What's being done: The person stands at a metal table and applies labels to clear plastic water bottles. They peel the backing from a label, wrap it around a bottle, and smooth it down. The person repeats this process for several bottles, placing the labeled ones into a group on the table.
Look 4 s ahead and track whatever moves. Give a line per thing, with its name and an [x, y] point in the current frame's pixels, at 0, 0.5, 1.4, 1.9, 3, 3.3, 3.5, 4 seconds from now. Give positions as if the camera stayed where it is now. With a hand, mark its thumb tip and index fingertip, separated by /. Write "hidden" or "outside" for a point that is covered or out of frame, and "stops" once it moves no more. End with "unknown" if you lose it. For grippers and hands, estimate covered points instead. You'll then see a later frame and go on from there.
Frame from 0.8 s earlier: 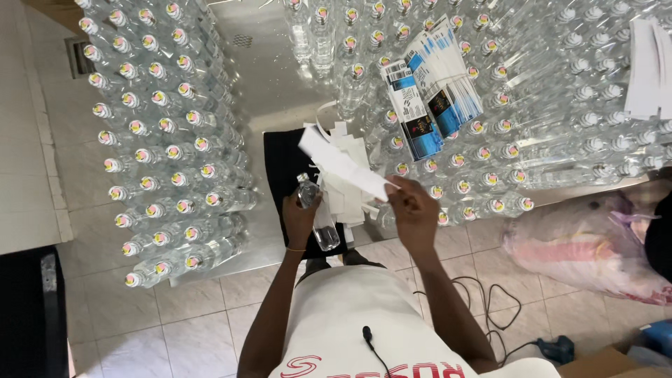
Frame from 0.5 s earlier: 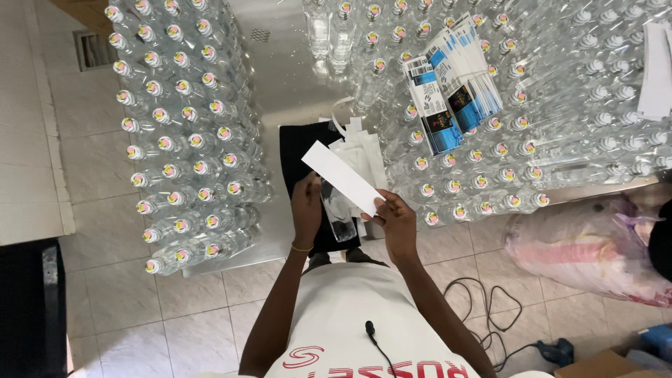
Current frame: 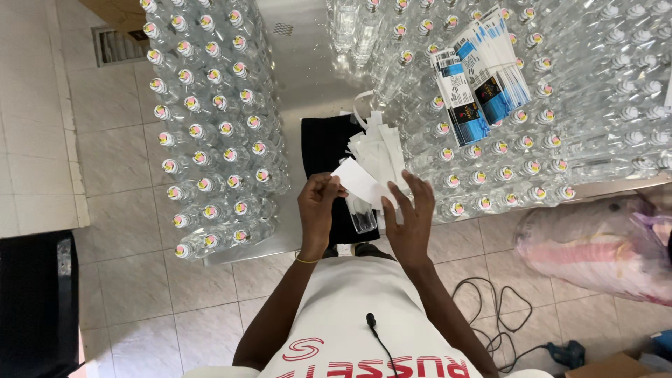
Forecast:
white label strip: [362, 184] [350, 203] [368, 203] [374, 205] [352, 203] [356, 208] [356, 206] [382, 205]
left hand: [335, 178]/[337, 177] [345, 201]/[351, 200] [369, 208]/[368, 204] [367, 202]/[363, 207] [335, 189]/[332, 189] [347, 191]/[343, 190] [348, 193]/[345, 192] [378, 204]/[377, 186]
right hand: [384, 197]/[390, 182] [353, 211]/[351, 192] [375, 209]/[372, 201] [386, 197]/[387, 191] [396, 218]/[390, 204] [374, 204]/[371, 190] [373, 205]/[371, 194] [392, 198]/[392, 193]

